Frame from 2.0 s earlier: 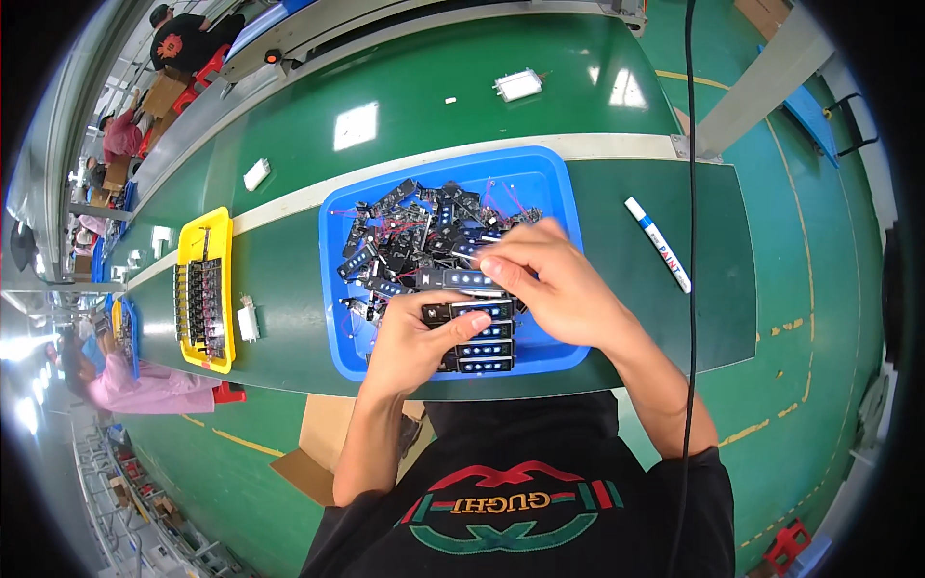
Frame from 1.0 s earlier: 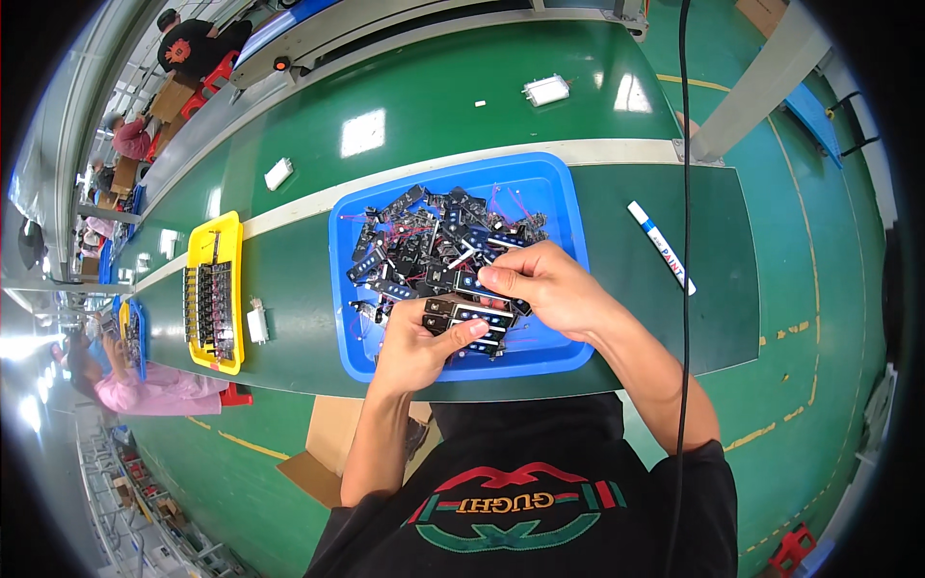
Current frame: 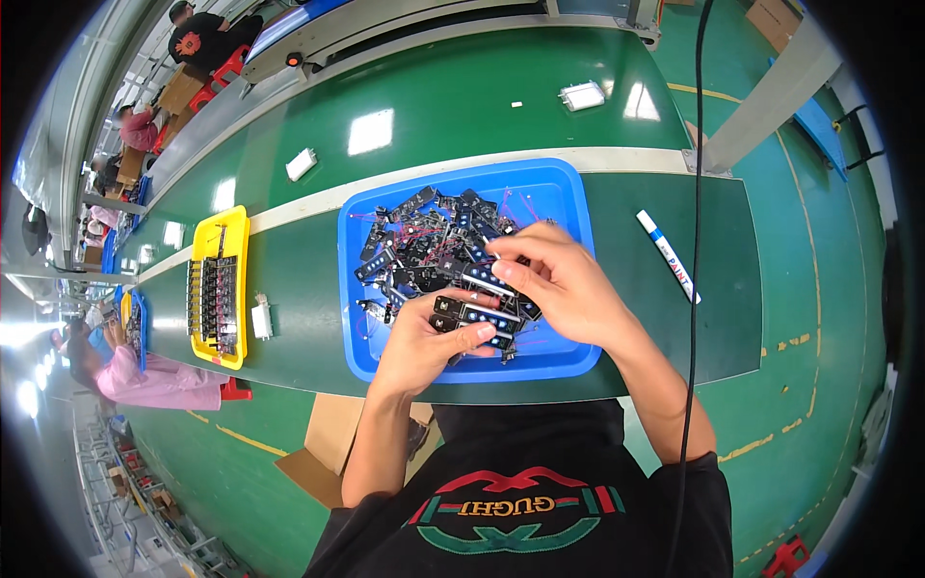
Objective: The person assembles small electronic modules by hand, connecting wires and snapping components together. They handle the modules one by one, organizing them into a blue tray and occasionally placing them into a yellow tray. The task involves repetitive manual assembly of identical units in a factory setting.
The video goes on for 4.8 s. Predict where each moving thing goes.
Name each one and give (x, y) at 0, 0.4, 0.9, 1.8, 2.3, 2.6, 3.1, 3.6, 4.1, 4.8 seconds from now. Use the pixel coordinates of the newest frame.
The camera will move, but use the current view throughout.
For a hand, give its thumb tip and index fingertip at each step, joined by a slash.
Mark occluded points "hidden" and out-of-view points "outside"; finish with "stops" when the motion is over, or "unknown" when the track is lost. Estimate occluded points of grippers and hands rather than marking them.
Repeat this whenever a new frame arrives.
black LED circuit board panel: (474, 322) (471, 311) (470, 311) (367, 270) hidden hidden hidden hidden hidden hidden
black LED circuit board panel: (227, 303) (227, 303) (227, 303) (227, 303) (218, 296) (226, 293) (213, 304) (225, 308) (467, 333) (484, 359)
small black LED module: hidden (481, 294) (478, 290) (516, 234) hidden hidden hidden hidden hidden hidden
left hand: (493, 327)/(491, 305) (490, 330)/(482, 315) (489, 322)/(487, 305) (368, 275)/(338, 251) (237, 300)/(218, 292) (240, 310)/(222, 300) (194, 309)/(201, 313) (215, 322)/(225, 317) (447, 355)/(457, 340) (510, 322)/(518, 315)
right hand: (497, 270)/(496, 261) (498, 311)/(506, 300) (487, 292)/(488, 301) (543, 243)/(542, 222) (582, 281)/(576, 268) (566, 295)/(563, 273) (558, 299)/(556, 270) (565, 294)/(572, 249) (513, 287)/(521, 285) (506, 279)/(535, 294)

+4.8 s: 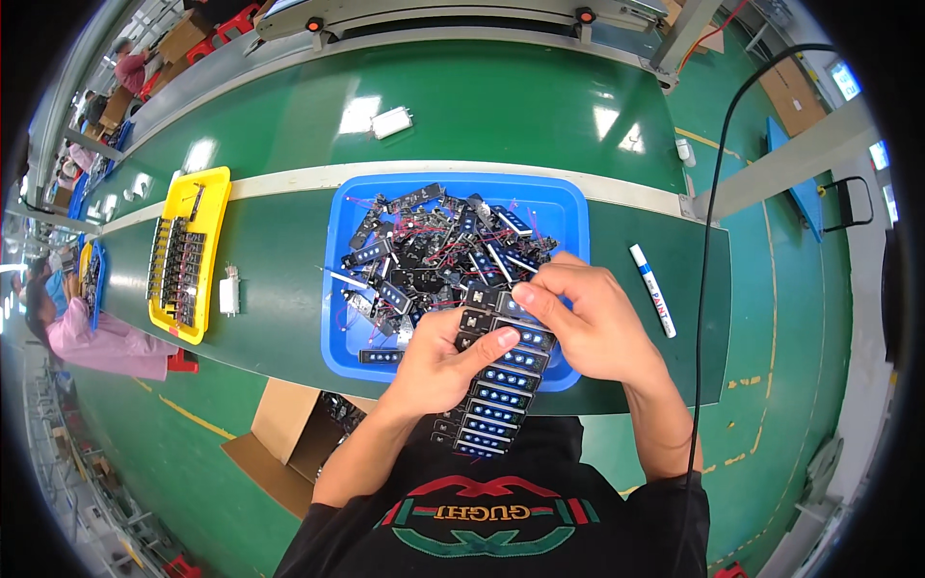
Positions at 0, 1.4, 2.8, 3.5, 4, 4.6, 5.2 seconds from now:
black LED circuit board panel: (494, 370) (496, 363) (502, 357) (507, 349) (502, 338) (501, 332) (495, 330)
small black LED module: hidden hidden hidden (483, 315) (478, 286) hidden hidden
left hand: (514, 335)/(520, 329) (494, 323)/(483, 295) (494, 333)/(493, 313) (492, 312)/(497, 294) (497, 329)/(495, 313) (493, 333)/(488, 318) (495, 346)/(487, 307)
right hand: (519, 293)/(539, 311) (506, 259)/(514, 255) (504, 310)/(508, 298) (511, 280)/(514, 259) (501, 282)/(504, 300) (501, 305)/(505, 298) (496, 321)/(498, 293)

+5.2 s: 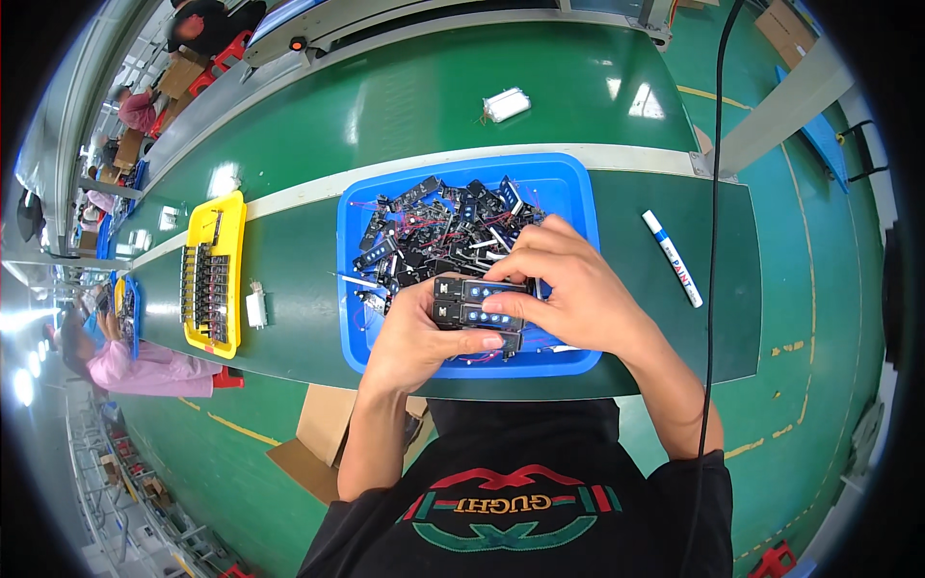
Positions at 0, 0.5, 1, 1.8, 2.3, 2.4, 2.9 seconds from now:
black LED circuit board panel: (478, 316) (482, 312) (472, 312) (427, 276) (363, 267) hidden hidden
small black LED module: hidden hidden (479, 297) (491, 232) hidden hidden hidden
left hand: (500, 332)/(490, 293) (503, 318)/(496, 301) (498, 333)/(484, 305) (451, 287)/(426, 256) (354, 290)/(337, 274) (301, 297)/(285, 285) (220, 310)/(203, 303)
right hand: (498, 307)/(497, 278) (500, 274)/(494, 269) (498, 311)/(506, 293) (499, 243)/(498, 234) (511, 302)/(505, 251) (526, 306)/(520, 246) (556, 303)/(556, 270)

